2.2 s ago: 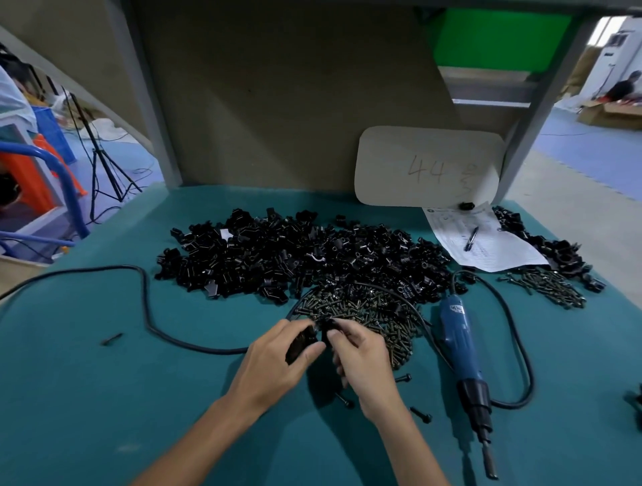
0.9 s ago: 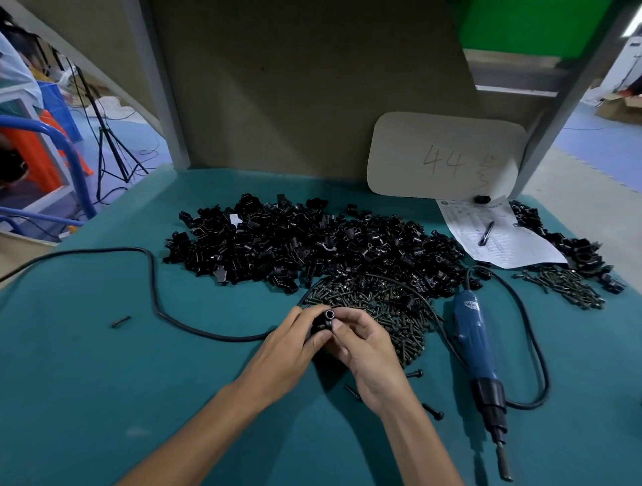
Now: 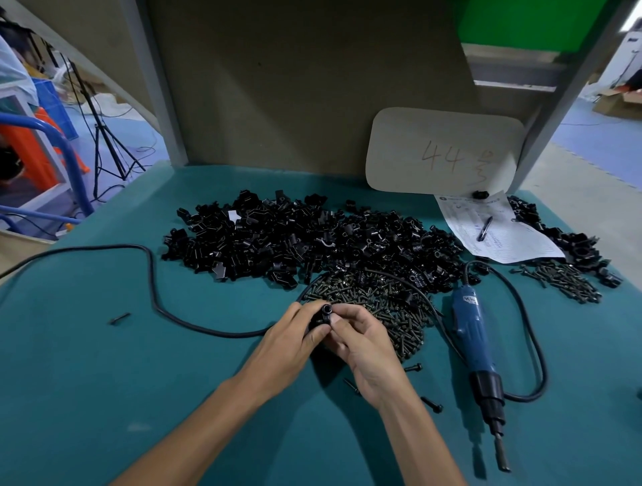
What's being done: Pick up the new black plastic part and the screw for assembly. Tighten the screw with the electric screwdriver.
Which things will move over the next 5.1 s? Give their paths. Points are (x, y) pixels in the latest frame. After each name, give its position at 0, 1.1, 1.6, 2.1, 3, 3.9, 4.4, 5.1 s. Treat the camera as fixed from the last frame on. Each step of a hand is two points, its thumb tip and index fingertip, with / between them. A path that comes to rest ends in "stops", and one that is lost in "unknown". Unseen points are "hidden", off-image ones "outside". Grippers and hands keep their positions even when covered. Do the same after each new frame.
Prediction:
blue electric screwdriver: (478, 357) (478, 357) (478, 357) (478, 357) (478, 357) (481, 343) (435, 319) (430, 319)
dark metal screw: (352, 386) hidden (339, 318) (337, 318) hidden hidden hidden hidden
right hand: (330, 318)/(328, 311) (343, 373)/(357, 370) (346, 317)/(340, 313) (342, 313)/(343, 309) (335, 308)/(338, 328) (460, 326)/(480, 321) (473, 300)/(436, 303) (465, 301)/(428, 298)

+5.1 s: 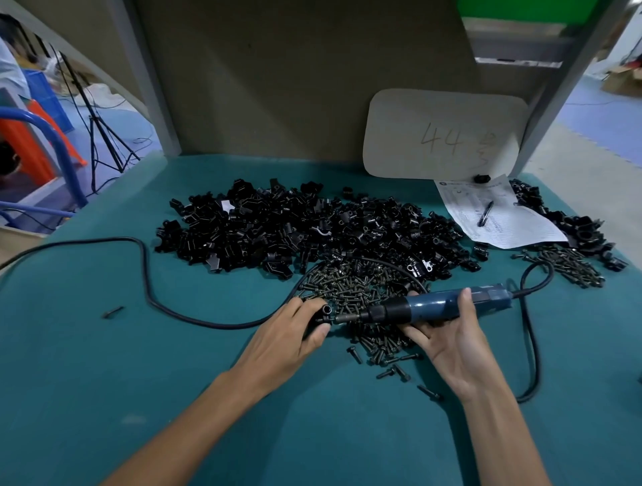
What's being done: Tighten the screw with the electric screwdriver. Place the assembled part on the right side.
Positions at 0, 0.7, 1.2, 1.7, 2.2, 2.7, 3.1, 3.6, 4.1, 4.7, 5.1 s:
blue electric screwdriver: (426, 308) (424, 308) (423, 309) (423, 308) (503, 302) (498, 329) (499, 344) stops
black plastic clamp part: (319, 317) (320, 316) (321, 317) (321, 315) (303, 300) (292, 299) (302, 309) (311, 317) (314, 321) (318, 326) (323, 330)
dark metal screw: (429, 393) (429, 393) (429, 393) (429, 393) (429, 393) (429, 393) (402, 371) (368, 344) (336, 319) (335, 321) hidden
left hand: (328, 323)/(326, 303) (329, 323)/(328, 304) (328, 324)/(329, 306) (327, 324)/(327, 307) (303, 291)/(306, 286) (318, 302)/(297, 280) (315, 308)/(293, 328) (324, 319)/(319, 320) (325, 322)/(323, 315) (330, 329)/(328, 317) (332, 335)/(332, 315)
right hand: (462, 288)/(425, 286) (460, 290)/(425, 287) (458, 291)/(423, 289) (459, 291)/(424, 289) (488, 278)/(489, 285) (481, 319)/(513, 311) (425, 371)/(426, 373) (410, 352)/(409, 363) (346, 314)/(343, 311) (338, 317)/(333, 318) (332, 306)/(348, 340)

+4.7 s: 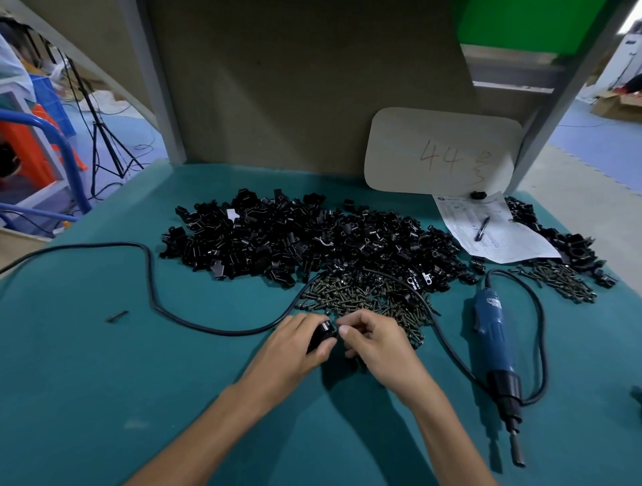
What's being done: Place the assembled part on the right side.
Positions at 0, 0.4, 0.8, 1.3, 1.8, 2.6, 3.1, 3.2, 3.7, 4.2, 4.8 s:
blue electric screwdriver: (498, 356) (498, 356) (498, 356) (497, 347) (450, 313) (433, 314) (430, 312) (429, 317) stops
black plastic clamp part: (321, 335) (326, 338) (325, 339) (323, 337) (324, 341) (329, 348) stops
left hand: (332, 337)/(331, 325) (334, 343)/(334, 324) (335, 344)/(335, 325) (339, 341)/(332, 318) (343, 346)/(333, 329) (347, 355)/(328, 349) (345, 357)/(323, 349) (346, 357)/(328, 341) (345, 354)/(321, 346) stops
right hand: (341, 325)/(336, 327) (336, 315)/(350, 349) (336, 318)/(353, 356) (470, 345)/(514, 334) (472, 294)/(453, 295) (467, 296)/(433, 294) (466, 298)/(427, 289) (464, 298)/(430, 292) (454, 300)/(427, 296) stops

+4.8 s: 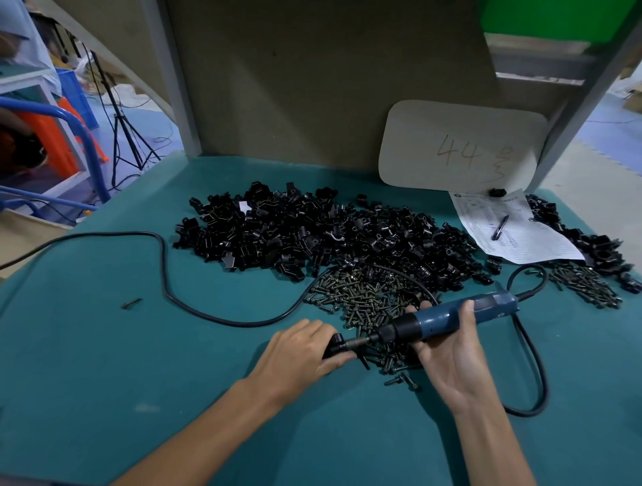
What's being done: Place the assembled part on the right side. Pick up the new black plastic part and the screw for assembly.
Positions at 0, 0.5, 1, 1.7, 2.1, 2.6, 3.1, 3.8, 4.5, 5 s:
blue electric screwdriver: (436, 321) (456, 314) (472, 356) stops
black plastic clamp part: (333, 346) (324, 344) (382, 324) outside hidden hidden hidden hidden hidden hidden
black plastic clamp part: hidden hidden hidden hidden hidden hidden hidden (291, 266) (318, 317) (318, 323)
black clamp half with ring: hidden hidden hidden hidden hidden hidden hidden (381, 284) (361, 316) (362, 326)
left hand: (352, 351)/(329, 343) (347, 343)/(323, 349) (409, 333)/(391, 310) (318, 286)/(321, 281) (288, 276)/(293, 267) (297, 249)/(288, 235) (281, 237)/(283, 233) (310, 250)/(309, 242) (334, 325)/(334, 307) (338, 329)/(334, 304)
right hand: (468, 300)/(434, 296) (475, 293)/(457, 293) (456, 320)/(472, 306) (641, 402)/outside outside (420, 262)/(413, 241) (435, 248)/(427, 233) (382, 296)/(375, 277) (364, 318)/(358, 301) (364, 321)/(361, 302)

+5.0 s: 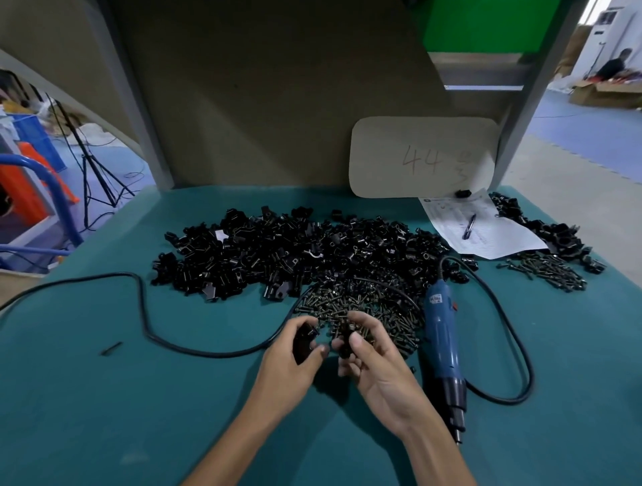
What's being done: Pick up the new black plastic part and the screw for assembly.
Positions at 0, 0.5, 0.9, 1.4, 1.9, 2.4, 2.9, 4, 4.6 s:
black plastic clamp part: (304, 343) (307, 341) (311, 345) (320, 342) stops
black clamp half with ring: (346, 340) (342, 336) (337, 333) (333, 332) (331, 333) (329, 334) (330, 335) hidden (326, 332)
right hand: (347, 335)/(343, 317) (345, 337)/(342, 310) (336, 345)/(335, 316) (340, 339)/(331, 317) (337, 341)/(329, 321) (336, 342)/(329, 322) (336, 345)/(329, 324) (349, 322)/(342, 319) (344, 330)/(338, 325)

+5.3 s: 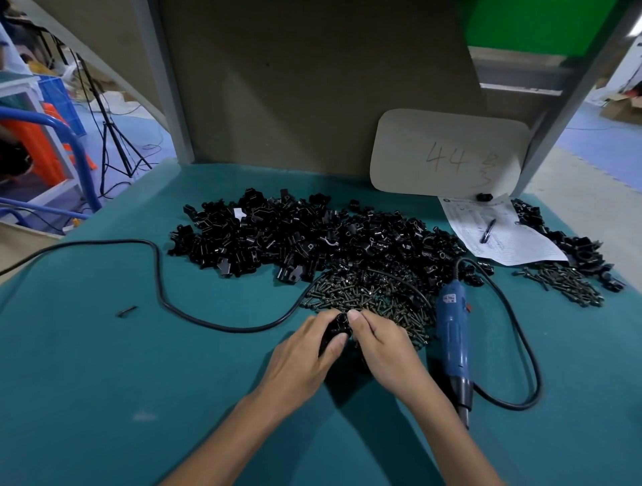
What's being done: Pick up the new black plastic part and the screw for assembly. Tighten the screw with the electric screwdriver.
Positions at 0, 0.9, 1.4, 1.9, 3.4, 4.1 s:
blue electric screwdriver: (456, 354) (444, 316) (445, 315) (449, 327) stops
black plastic clamp part: (335, 330) (335, 334) (337, 333) (340, 338) (341, 339) (340, 344)
left hand: (345, 334)/(342, 311) (345, 337)/(341, 312) (345, 337)/(340, 312) (351, 342)/(347, 322) (352, 344)/(349, 324) (349, 341)/(349, 327)
right hand: (351, 311)/(352, 341) (476, 306)/(458, 303) (485, 308)/(459, 302) (490, 305)/(463, 308) (476, 308)/(458, 309) (481, 307)/(456, 309)

